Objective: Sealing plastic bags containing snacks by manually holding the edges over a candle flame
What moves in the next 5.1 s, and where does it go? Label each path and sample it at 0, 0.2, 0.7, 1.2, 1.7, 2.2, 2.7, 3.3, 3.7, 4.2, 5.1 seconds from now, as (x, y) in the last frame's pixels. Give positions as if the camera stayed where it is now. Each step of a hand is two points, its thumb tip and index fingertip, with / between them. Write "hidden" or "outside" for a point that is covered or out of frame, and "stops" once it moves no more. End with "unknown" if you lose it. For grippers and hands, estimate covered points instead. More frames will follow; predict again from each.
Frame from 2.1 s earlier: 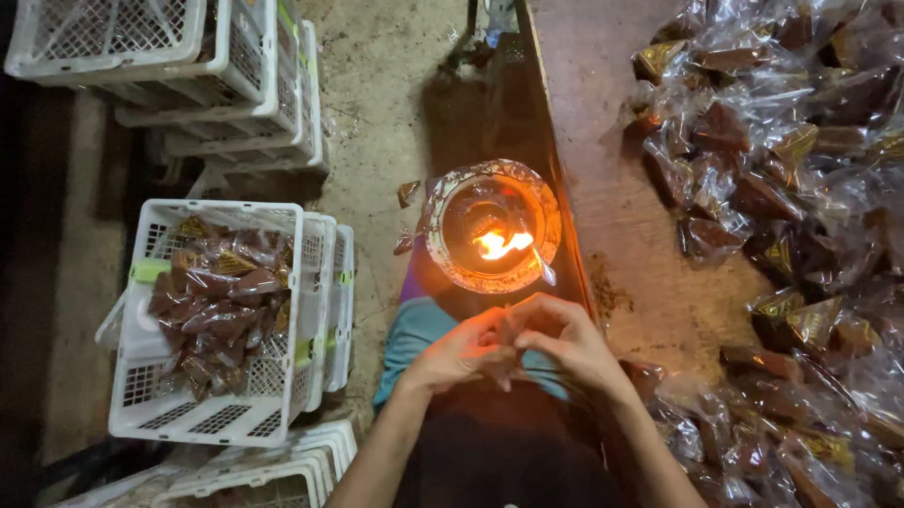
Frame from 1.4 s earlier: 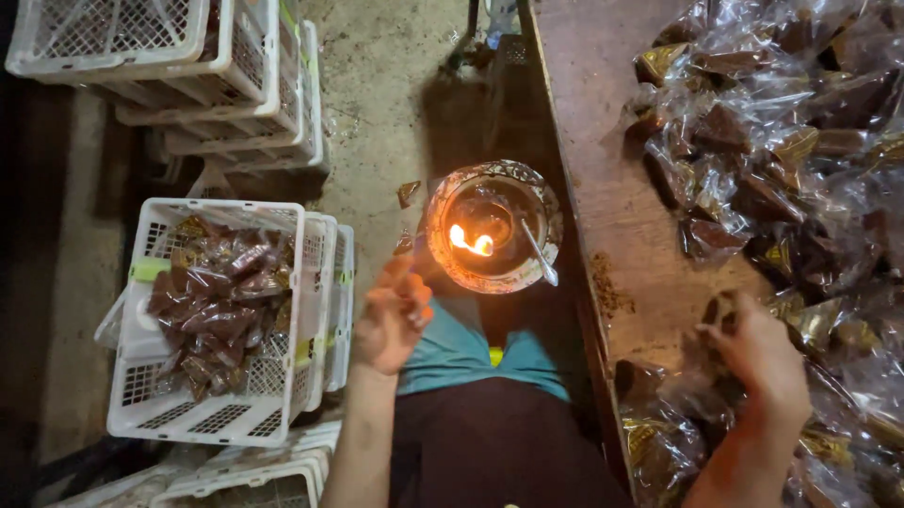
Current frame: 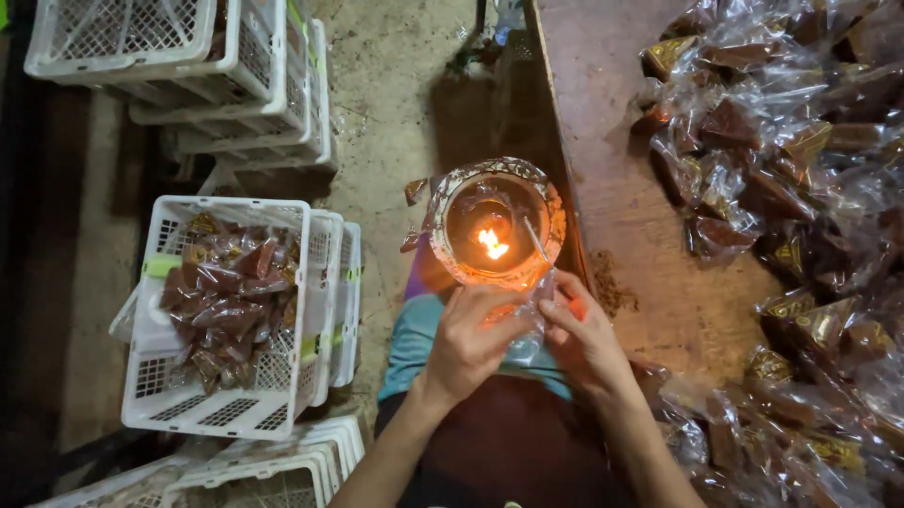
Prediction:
brown snack in clear bag: (527, 319) (520, 306) (507, 307) (508, 311) (495, 311) (504, 302) (496, 323) (490, 318) hidden hidden hidden
brown snack in clear bag: (719, 236) (719, 236) (719, 236) (719, 236) (719, 236) (719, 236) (719, 236) (719, 236) (718, 232) (582, 270) (512, 315)
left hand: (523, 323)/(537, 324) (481, 297)/(494, 300) (497, 332)/(501, 322) (487, 303)/(478, 338) (466, 293)/(446, 304) (458, 281)/(445, 294) (472, 292)/(473, 305) (496, 322)/(488, 321) (318, 314)/(353, 261) (510, 327)/(487, 267) (505, 305)/(501, 321)
right hand: (543, 304)/(541, 276) (529, 321)/(539, 263) (527, 313)/(538, 323) (539, 302)/(549, 304) (495, 335)/(503, 297) (518, 288)/(500, 287) (506, 332)/(496, 303) (519, 326)/(527, 295) (694, 263)/(721, 218) (583, 284)/(610, 249) (521, 334)/(521, 275)

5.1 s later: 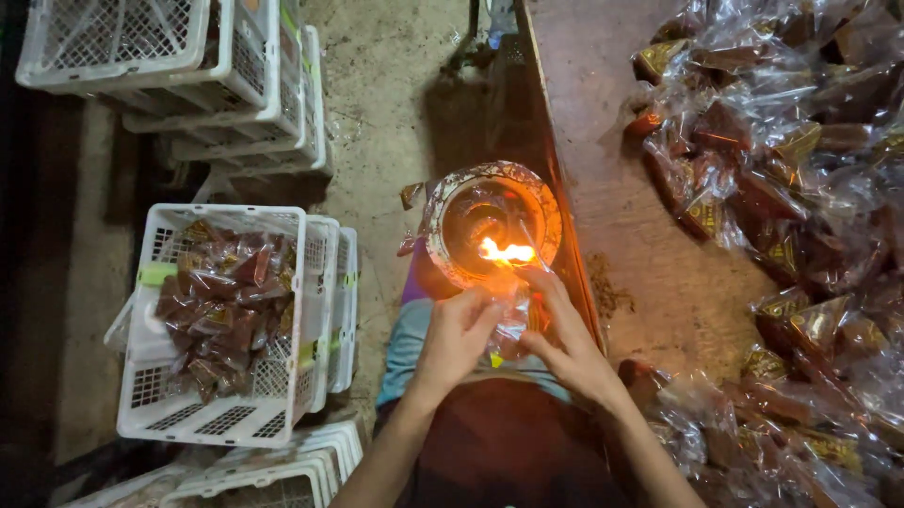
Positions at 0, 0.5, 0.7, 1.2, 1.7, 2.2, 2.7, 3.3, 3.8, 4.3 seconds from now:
brown snack in clear bag: (508, 317) (503, 311) (513, 337) (506, 316) (510, 310) (496, 309) (504, 302) (498, 318) (448, 318) hidden
left hand: (503, 307)/(498, 323) (500, 319)/(499, 301) (493, 328)/(497, 333) (497, 331)/(504, 325) (489, 305)/(479, 339) (475, 290)/(451, 314) (446, 281)/(439, 302) (484, 303)/(483, 294) (469, 319)/(463, 302) (424, 308)/(433, 270)
right hand: (518, 336)/(518, 277) (519, 311)/(501, 322) (563, 339)/(503, 312) (494, 341)/(508, 306) (536, 301)/(548, 308) (491, 329)/(512, 311) (519, 285)/(499, 299) (510, 315)/(510, 283) (556, 273)/(560, 254) (737, 218)/(741, 223)

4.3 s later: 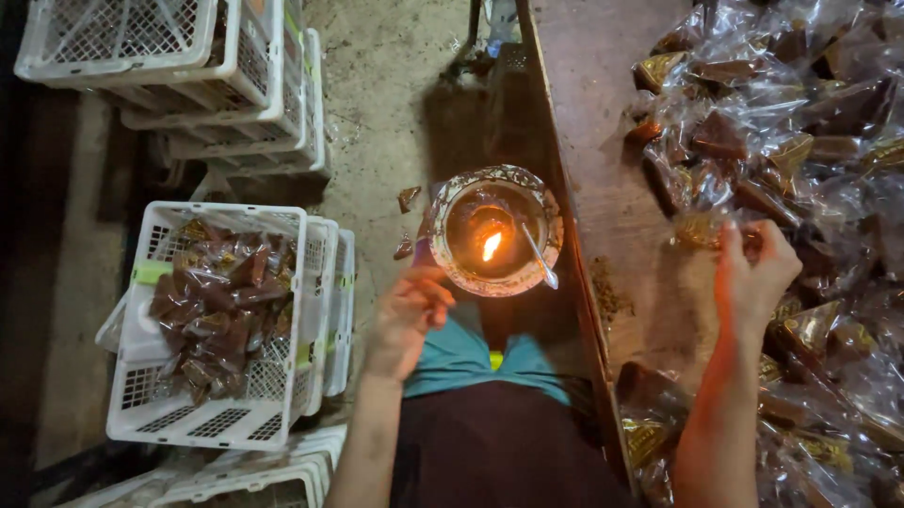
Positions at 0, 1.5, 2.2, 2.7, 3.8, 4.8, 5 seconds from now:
brown snack in clear bag: (710, 229) (519, 307) (504, 321) (499, 305) (476, 335) hidden hidden
left hand: (426, 308)/(436, 270) (490, 315)/(480, 318) (508, 325)/(477, 327) (471, 296)/(451, 309) (454, 325)/(482, 322) (349, 280)/(391, 262) (363, 283)/(395, 268)
right hand: (732, 225)/(735, 229) (534, 308)/(546, 307) (499, 326)/(510, 304) (513, 305)/(498, 302) (513, 415)/(510, 364) unknown

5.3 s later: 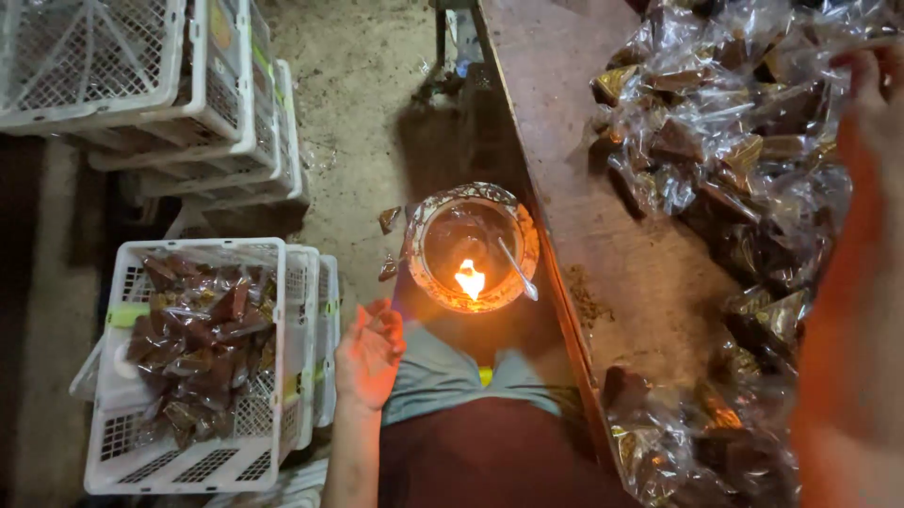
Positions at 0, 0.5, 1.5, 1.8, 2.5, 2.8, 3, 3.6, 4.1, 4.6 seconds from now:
brown snack in clear bag: hidden hidden (759, 252) (524, 311) (477, 326) (484, 332) (493, 330) (478, 337) (471, 340) (478, 349)
heap of bagged brown snacks: (760, 130) (747, 144) (679, 203) stops
left hand: (355, 314)/(382, 304) (380, 325)/(400, 319) (367, 305)/(379, 306) (497, 356)/(470, 288) (477, 369)/(480, 347) (469, 347)/(463, 342) (464, 335)/(449, 352) (421, 320)/(402, 340) (431, 308)/(438, 311) (475, 347)/(461, 329)
right hand: (865, 51)/(840, 57) (730, 156)/(778, 119) (792, 247)/(787, 214) (555, 320)/(543, 282) (482, 359)/(501, 315) (490, 348)/(506, 331) (503, 339)/(515, 338) (464, 358)/(473, 339) (483, 332)/(463, 322) (495, 346)/(502, 302)

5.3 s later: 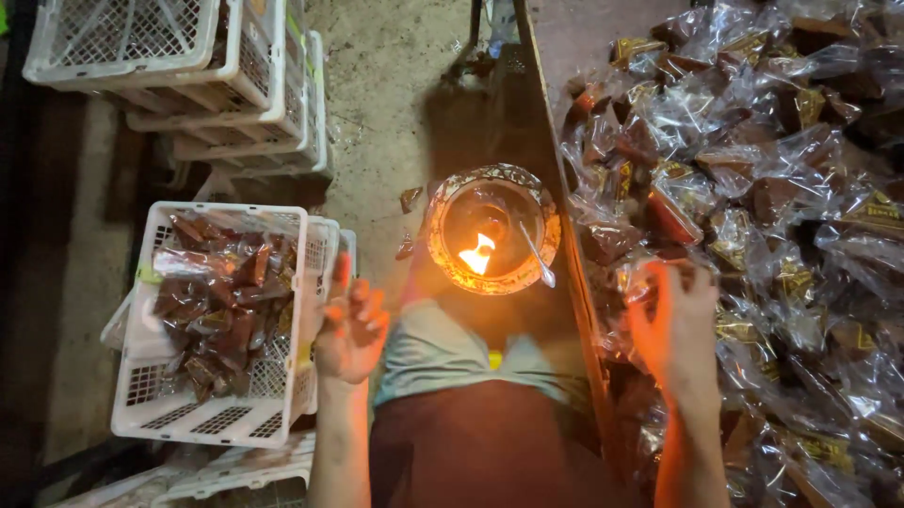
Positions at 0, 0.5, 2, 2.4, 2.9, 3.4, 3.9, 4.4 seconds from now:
brown snack in clear bag: (653, 282) (540, 305) (494, 309) (506, 293) (482, 317) (492, 349) (230, 254) hidden
brown snack in clear bag: (645, 329) (645, 329) (645, 329) (645, 329) (645, 329) (645, 329) (638, 330) (550, 317)
left hand: (330, 323)/(342, 255) (523, 354)/(494, 264) (466, 295)/(450, 307) (432, 280)/(417, 303) (478, 293)/(479, 296) (499, 343)/(509, 302) (319, 301)/(345, 242) (541, 347)/(538, 320)
right hand: (626, 301)/(646, 270) (540, 324)/(570, 268) (489, 322)/(510, 316) (514, 294)/(502, 299) (498, 325)/(488, 310) (498, 343)/(496, 322) (644, 335)/(645, 327) (554, 304)/(548, 325)

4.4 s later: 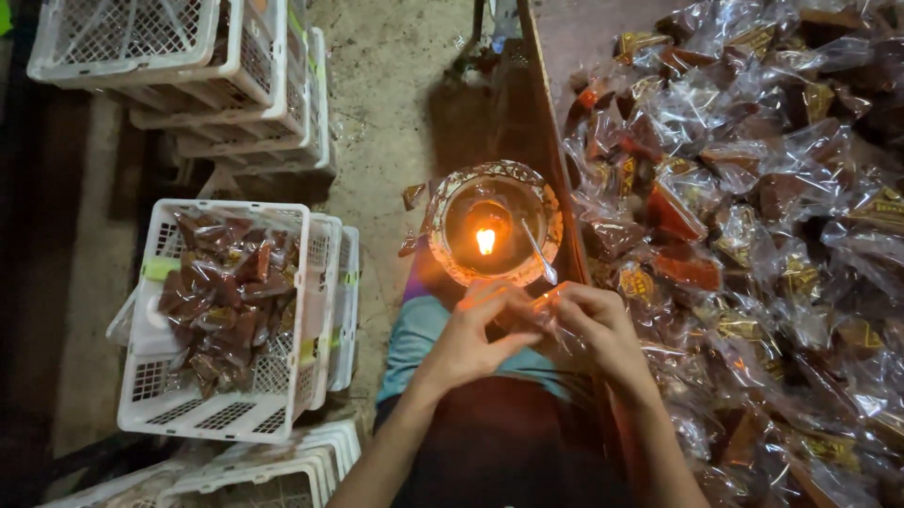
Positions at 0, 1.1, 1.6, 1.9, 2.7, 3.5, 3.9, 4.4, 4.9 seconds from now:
brown snack in clear bag: (544, 316) (498, 305) (500, 307) (491, 311) (485, 310) (489, 325) (189, 284) hidden hidden
brown snack in clear bag: (616, 237) (616, 237) (616, 237) (616, 237) (616, 237) (616, 237) (613, 233) (537, 255) (489, 289)
left hand: (540, 344)/(536, 316) (466, 320)/(471, 313) (478, 305)/(462, 325) (478, 305)/(457, 321) (479, 281)/(473, 279) (487, 315)/(497, 310) (279, 308)/(320, 249) (499, 329)/(477, 260) (475, 302)/(465, 289)
right hand: (553, 299)/(547, 321) (503, 321)/(511, 303) (530, 294)/(536, 300) (494, 320)/(499, 284) (501, 314)/(488, 309) (501, 323)/(512, 304) (613, 249)/(639, 198) (525, 304)/(538, 268) (516, 312)/(530, 275)

